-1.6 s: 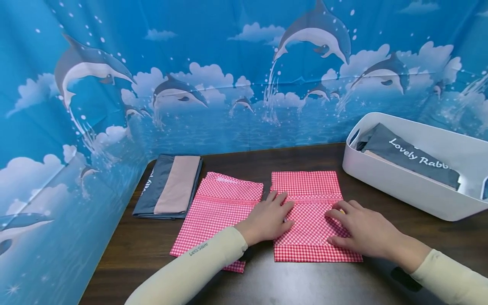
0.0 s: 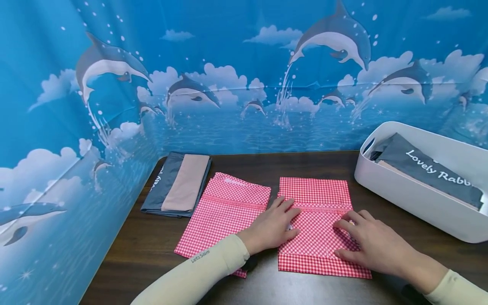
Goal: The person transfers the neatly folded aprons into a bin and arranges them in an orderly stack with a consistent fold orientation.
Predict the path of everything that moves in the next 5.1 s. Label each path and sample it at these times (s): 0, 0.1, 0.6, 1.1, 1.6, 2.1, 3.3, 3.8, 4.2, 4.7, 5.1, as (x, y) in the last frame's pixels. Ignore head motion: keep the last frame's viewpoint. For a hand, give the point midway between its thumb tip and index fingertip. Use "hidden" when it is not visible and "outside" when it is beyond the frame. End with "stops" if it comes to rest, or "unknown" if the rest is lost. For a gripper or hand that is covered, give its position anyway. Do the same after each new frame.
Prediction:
red gingham apron with rabbit patches: (319, 224) (319, 224) (319, 224) (320, 227) (319, 229) (318, 228) (324, 236) (326, 237) (323, 236) (324, 234) (325, 226)
left hand: (294, 222) (293, 220) (294, 232) (287, 216) (287, 219) (285, 215) (283, 217) (285, 222) (281, 225) (279, 224) (280, 217)
right hand: (327, 243) (326, 241) (328, 242) (345, 227) (343, 231) (340, 227) (340, 229) (341, 230) (346, 231) (348, 231) (351, 222)

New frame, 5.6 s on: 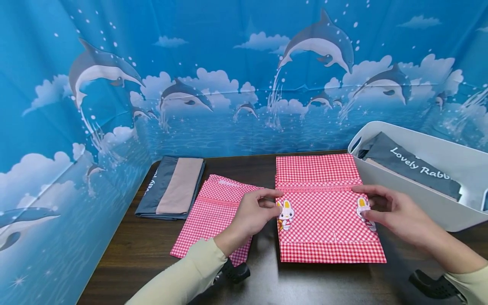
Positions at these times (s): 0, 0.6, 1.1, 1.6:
red gingham apron with rabbit patches: (324, 207) (335, 198) (363, 188) (391, 182)
left hand: (277, 202) (287, 194) (316, 188) (346, 188)
right hand: (349, 200) (361, 190) (390, 178) (412, 168)

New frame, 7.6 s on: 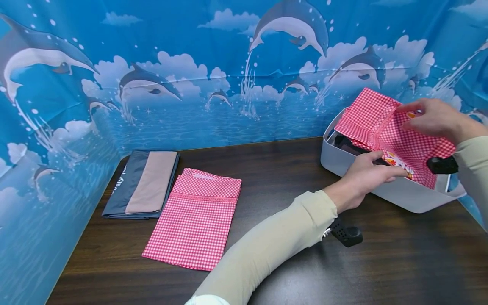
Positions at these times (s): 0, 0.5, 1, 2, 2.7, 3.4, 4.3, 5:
red gingham apron with rabbit patches: (393, 140) (380, 153) stops
plain red gingham apron: (196, 217) (196, 217) (196, 217) (196, 217) (199, 218) (219, 220) (237, 218) (258, 219)

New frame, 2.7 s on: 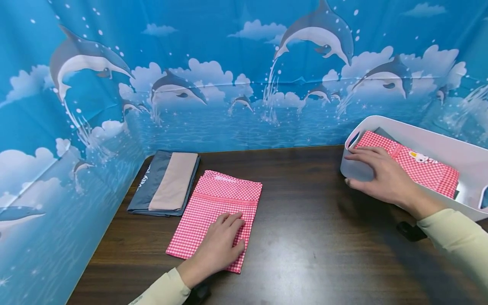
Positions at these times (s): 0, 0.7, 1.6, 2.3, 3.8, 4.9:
plain red gingham apron: (218, 218) (238, 221) (255, 221) (276, 223) (288, 219) (298, 220)
left hand: (239, 231) (239, 225) (244, 231) (258, 235) (270, 230) (261, 227)
right hand: (340, 169) (340, 170) (336, 166) (333, 168) (299, 227) (338, 213)

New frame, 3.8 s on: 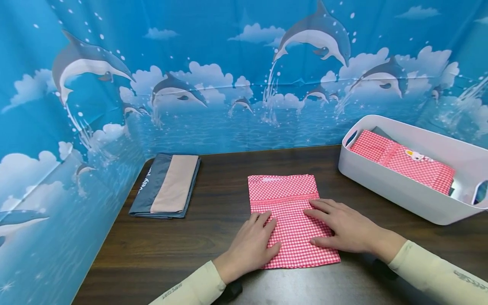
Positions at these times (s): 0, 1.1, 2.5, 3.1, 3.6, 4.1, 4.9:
plain red gingham apron: (290, 219) (300, 219) (300, 221) (300, 224) (301, 224) (301, 220) (303, 206)
left hand: (272, 230) (264, 227) (265, 222) (266, 225) (263, 224) (262, 224) (259, 211)
right hand: (300, 226) (339, 212) (322, 217) (325, 225) (326, 229) (325, 225) (328, 211)

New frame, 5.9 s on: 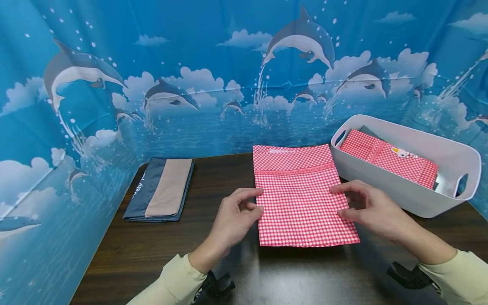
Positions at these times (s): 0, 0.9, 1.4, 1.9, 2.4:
plain red gingham apron: (301, 194) (333, 177) (346, 169) (353, 164) (371, 159)
left hand: (258, 200) (288, 183) (305, 174) (322, 174) (346, 175)
right hand: (326, 201) (355, 182) (371, 172) (378, 162) (394, 149)

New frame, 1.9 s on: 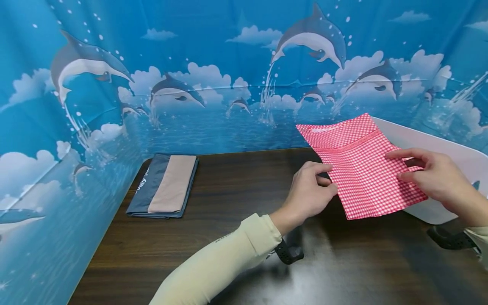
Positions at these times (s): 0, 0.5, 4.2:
plain red gingham apron: (362, 167) (381, 162) (420, 145)
left hand: (330, 176) (355, 177) (408, 169)
right hand: (387, 165) (404, 152) unknown

